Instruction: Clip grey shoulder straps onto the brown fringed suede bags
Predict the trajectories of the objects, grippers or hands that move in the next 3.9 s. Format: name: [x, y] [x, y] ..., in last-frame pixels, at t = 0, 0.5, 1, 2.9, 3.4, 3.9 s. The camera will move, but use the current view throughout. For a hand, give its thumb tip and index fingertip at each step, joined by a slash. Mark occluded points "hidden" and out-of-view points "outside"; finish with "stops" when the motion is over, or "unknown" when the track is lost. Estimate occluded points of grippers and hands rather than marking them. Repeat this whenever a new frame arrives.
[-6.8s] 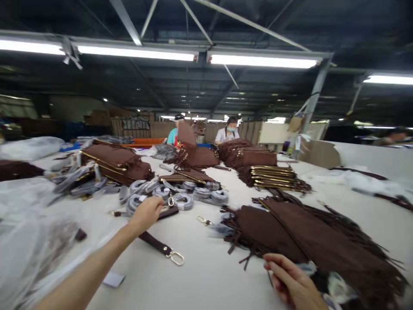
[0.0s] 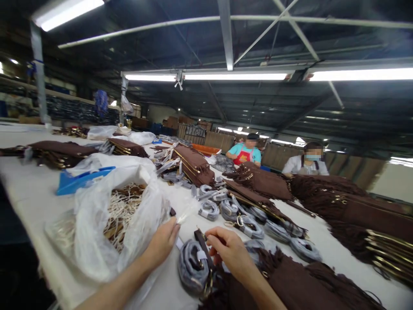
brown fringed suede bag: [316, 289] [316, 289] [316, 289] [316, 289] outside outside
bundle of clear plastic tag fasteners: [185, 215] [183, 207] [189, 212] [222, 242] stops
left hand: [178, 226]/[177, 232] [181, 221]/[180, 231] [185, 225]/[184, 233] outside [320, 299]/[313, 306] [313, 268]/[308, 280]
right hand: [206, 236]/[203, 239] [205, 224]/[205, 213] [209, 204]/[205, 202] unknown

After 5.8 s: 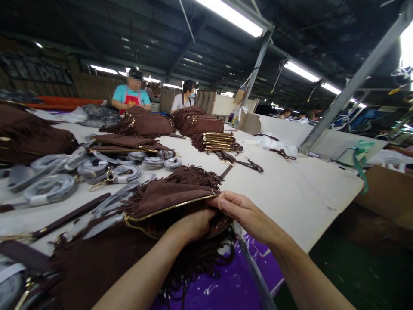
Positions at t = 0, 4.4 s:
coiled grey shoulder strap: [10, 288] [127, 264]
brown fringed suede bag: [177, 209] [188, 219]
left hand: [212, 218]/[225, 214] [122, 216]/[109, 240]
right hand: [217, 200]/[223, 212] [204, 230]/[203, 235]

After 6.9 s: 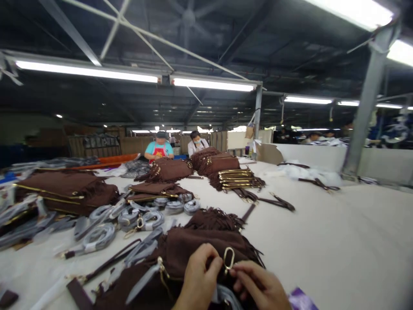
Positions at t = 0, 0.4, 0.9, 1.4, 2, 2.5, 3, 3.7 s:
coiled grey shoulder strap: [223, 298] outside outside outside outside outside outside hidden
brown fringed suede bag: [206, 250] [206, 250] [206, 250] [206, 250] [206, 250] [206, 250] [207, 279] [201, 279]
left hand: [219, 261]/[217, 271] [228, 261]/[225, 272] [233, 275]/[233, 285] [232, 277]/[233, 289] [231, 281]/[232, 293] [220, 282]/[226, 281] [184, 261]/[188, 269] [186, 259]/[187, 274]

